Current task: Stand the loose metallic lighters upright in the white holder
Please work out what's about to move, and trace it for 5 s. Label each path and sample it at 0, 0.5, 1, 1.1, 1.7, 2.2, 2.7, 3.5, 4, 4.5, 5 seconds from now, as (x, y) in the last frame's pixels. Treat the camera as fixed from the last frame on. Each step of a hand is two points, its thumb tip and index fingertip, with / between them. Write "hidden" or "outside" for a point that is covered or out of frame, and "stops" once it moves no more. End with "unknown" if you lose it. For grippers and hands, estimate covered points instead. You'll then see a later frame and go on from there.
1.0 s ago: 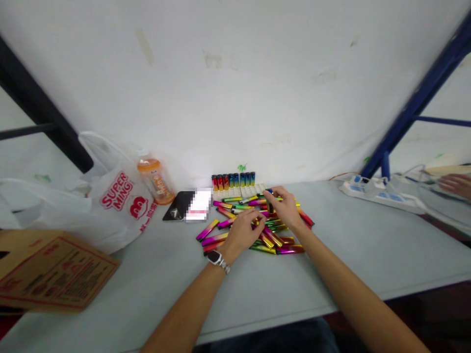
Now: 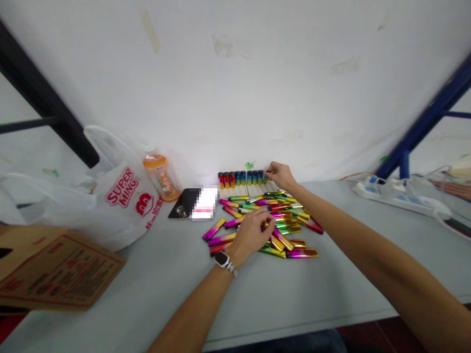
red-gold metallic lighter: hidden hidden hidden hidden (279, 203) (271, 199) (267, 203) (275, 209) (266, 203) (265, 204) (265, 189)
left hand: (274, 220)/(275, 226) (274, 219)/(274, 227) (275, 218)/(274, 227) (275, 218)/(274, 226) (274, 218)/(275, 226) (265, 204)/(263, 201) (270, 207)/(265, 195) (271, 211)/(273, 205) (266, 209)/(268, 204) (267, 210)/(270, 209) (266, 215)/(268, 217)
right hand: (266, 174)/(268, 174) (268, 182)/(267, 170) (283, 200)/(279, 195) (285, 207)/(281, 203) (282, 211)/(281, 206) (278, 208)/(278, 210) (267, 193)/(270, 210) (282, 194)/(278, 212) (270, 200)/(277, 209) (272, 201)/(276, 210) (259, 190)/(258, 188)

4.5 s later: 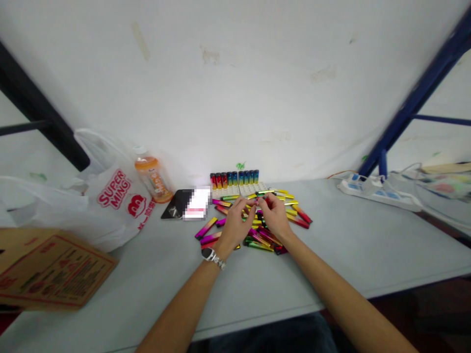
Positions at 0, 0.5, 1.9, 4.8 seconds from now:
red-gold metallic lighter: (252, 202) (253, 188) (228, 181) (228, 180)
left hand: (255, 207)/(258, 206) (254, 212)/(256, 214) (254, 215)/(255, 220) (231, 201)/(235, 218)
right hand: (259, 199)/(263, 207) (247, 189)/(247, 187) (228, 176)/(225, 176) (252, 198)/(253, 209)

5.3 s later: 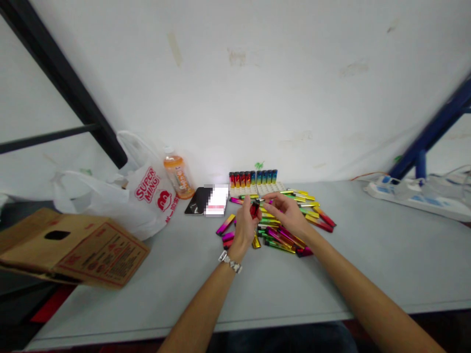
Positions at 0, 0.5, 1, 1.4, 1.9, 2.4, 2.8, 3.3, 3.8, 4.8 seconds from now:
red-gold metallic lighter: (256, 202) (257, 194) (252, 179) stops
green-gold metallic lighter: hidden hidden hidden (245, 198) (245, 198) (243, 194) (267, 186) (288, 198) (289, 198) (286, 195)
right hand: (266, 204)/(265, 202) (257, 189)/(261, 184) (253, 178)/(251, 176) (254, 176)/(252, 177) (255, 190)/(250, 178) (248, 200)/(249, 197) (265, 182)/(265, 184) (286, 187)/(282, 203) (286, 187)/(278, 205) (279, 187)/(278, 190)

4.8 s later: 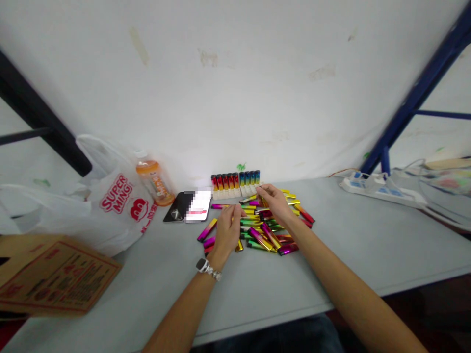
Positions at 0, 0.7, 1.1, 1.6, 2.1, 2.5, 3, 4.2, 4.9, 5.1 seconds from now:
green-gold metallic lighter: (261, 197) (263, 178) stops
magenta-gold metallic lighter: hidden (247, 200) (247, 200) (247, 200) (247, 200) (246, 200) (242, 199) (235, 215) stops
left hand: (240, 206)/(245, 218) (237, 205)/(243, 218) (237, 206)/(243, 218) (227, 207)/(237, 216) (226, 204)/(232, 211) (230, 204)/(233, 212) (237, 198)/(245, 207) (229, 200)/(242, 224) (236, 207)/(241, 223) (228, 201)/(241, 225)
right hand: (257, 189)/(258, 192) (264, 173)/(264, 172) (264, 172)/(262, 172) (264, 185)/(259, 172) (256, 204)/(253, 199) (251, 202)/(254, 201) (243, 203)/(239, 206) (254, 206)/(254, 213) (252, 208)/(253, 215) (245, 210)/(244, 209)

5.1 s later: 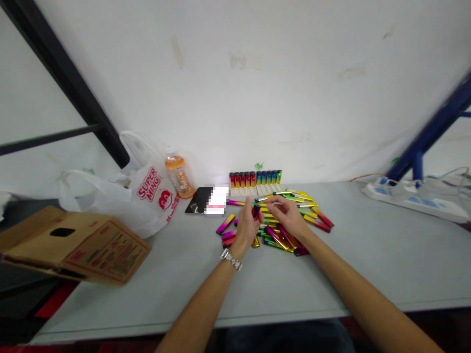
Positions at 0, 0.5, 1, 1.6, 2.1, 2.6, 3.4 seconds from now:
magenta-gold metallic lighter: (255, 210) (249, 192) (231, 181) stops
magenta-gold metallic lighter: (236, 203) (236, 203) (236, 203) (236, 203) (233, 203) (249, 194) (258, 199)
left hand: (249, 196)/(261, 220) (243, 200)/(247, 212) (248, 211)/(245, 223) (244, 211)/(245, 222) (241, 208)/(244, 217) (240, 203)/(241, 213) (255, 191)/(261, 209)
right hand: (266, 206)/(264, 206) (252, 184)/(253, 178) (231, 180)/(229, 179) (232, 182)/(229, 178) (235, 205)/(236, 203) (245, 198)/(250, 199) (272, 194)/(270, 195)

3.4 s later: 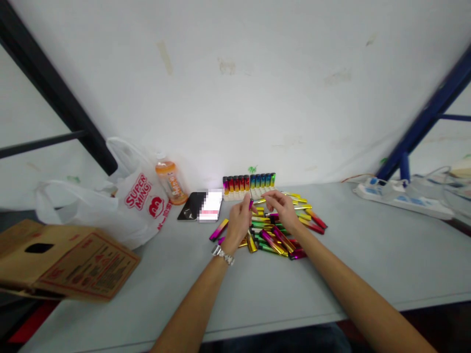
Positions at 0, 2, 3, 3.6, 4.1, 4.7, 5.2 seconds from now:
magenta-gold metallic lighter: (250, 204) (245, 209) (229, 186) stops
magenta-gold metallic lighter: (240, 223) (240, 223) (240, 223) (237, 226) (240, 210) (251, 208) (250, 213)
left hand: (248, 196)/(255, 214) (233, 197)/(251, 211) (213, 205)/(234, 218) (239, 229)/(236, 226) (247, 211)/(245, 209) (250, 198)/(255, 210) (248, 202)/(252, 219)
right hand: (264, 198)/(263, 199) (249, 203)/(251, 201) (230, 184)/(227, 184) (238, 195)/(235, 183) (259, 202)/(257, 205) (262, 202)/(261, 206) (261, 204)/(260, 209)

